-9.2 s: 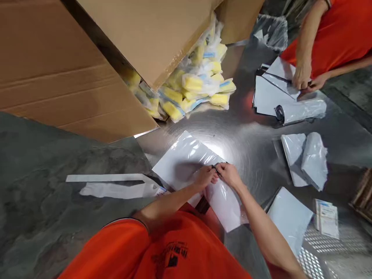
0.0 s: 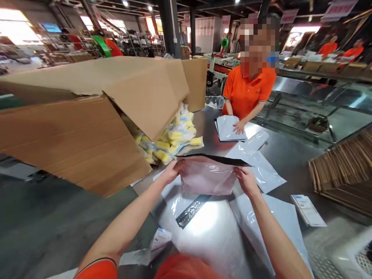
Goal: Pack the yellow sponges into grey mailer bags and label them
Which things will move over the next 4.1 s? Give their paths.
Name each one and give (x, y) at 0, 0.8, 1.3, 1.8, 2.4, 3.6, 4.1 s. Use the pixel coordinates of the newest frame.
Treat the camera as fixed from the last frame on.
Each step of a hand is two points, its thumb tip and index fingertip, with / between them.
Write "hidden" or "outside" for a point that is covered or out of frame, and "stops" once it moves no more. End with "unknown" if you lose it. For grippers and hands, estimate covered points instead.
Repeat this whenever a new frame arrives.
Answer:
grey mailer bag: (208, 177) (209, 199) (204, 218) (205, 211) (208, 206) (203, 215) (205, 209)
left hand: (186, 162)/(186, 165) (184, 184)/(183, 192) (184, 210)/(176, 220) (185, 208)/(185, 204) (193, 209)/(194, 204) (189, 187)/(190, 194) (182, 197)/(181, 191)

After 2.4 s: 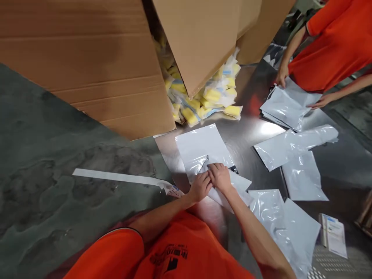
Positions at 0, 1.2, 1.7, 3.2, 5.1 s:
grey mailer bag: (227, 186) (219, 192) (222, 187) (223, 184) (286, 247)
grey mailer bag: (202, 147) (202, 147) (202, 147) (202, 147) (231, 189)
left hand: (211, 183)/(213, 178) (213, 161)/(213, 168) (203, 168)/(203, 160) (204, 166)/(202, 171) (237, 180)/(228, 176)
right hand: (212, 171)/(210, 168) (215, 167)/(210, 168) (225, 189)/(228, 181) (238, 199)/(233, 200) unknown

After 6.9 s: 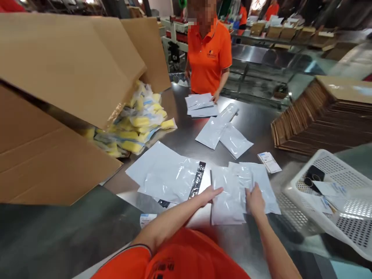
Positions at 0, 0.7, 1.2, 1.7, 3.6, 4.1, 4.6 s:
grey mailer bag: (228, 195) (239, 206) (239, 206) hidden hidden hidden hidden
grey mailer bag: (210, 133) (210, 133) (210, 133) (209, 140) (128, 180) (132, 191) (158, 174)
grey mailer bag: (235, 142) (235, 142) (231, 146) (231, 186) (212, 194) hidden hidden
left hand: (223, 189)/(221, 187) (180, 176)/(182, 167) (193, 140)/(194, 138) (209, 145)/(207, 144) (126, 193)/(111, 195) (158, 182)/(160, 172) (174, 187)/(178, 187)
right hand: (249, 190)/(257, 186) (233, 143)/(233, 142) (234, 141)/(237, 141) (235, 184)/(230, 188) unknown

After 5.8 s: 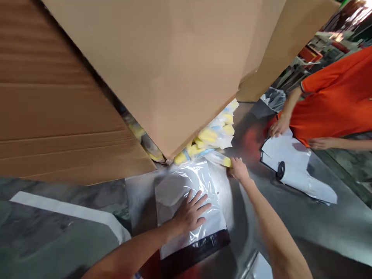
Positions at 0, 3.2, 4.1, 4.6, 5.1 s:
grey mailer bag: (191, 213) (210, 255) (199, 246) (200, 254) (199, 247)
left hand: (205, 221)/(211, 206) (175, 221)/(181, 209) (175, 231)/(179, 226) (173, 234)/(168, 237) (183, 254)/(189, 238)
right hand: (234, 169)/(230, 160) outside outside/(223, 267) outside (221, 272)/outside

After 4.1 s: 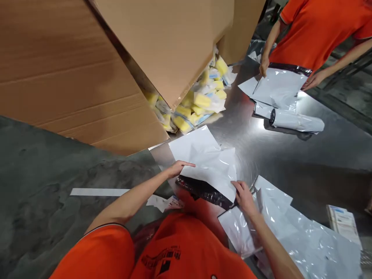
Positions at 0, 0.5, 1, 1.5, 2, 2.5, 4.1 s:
left hand: (192, 168)/(194, 168) (191, 170)/(188, 174) (200, 179)/(202, 171) (202, 178)/(203, 169) (195, 152)/(197, 157) (194, 156)/(193, 160) (220, 181)/(221, 168)
right hand: (235, 189)/(230, 183) (231, 193)/(236, 202) (229, 186)/(232, 195) (193, 157)/(195, 156) (196, 156)/(197, 159) (195, 155)/(194, 159) unknown

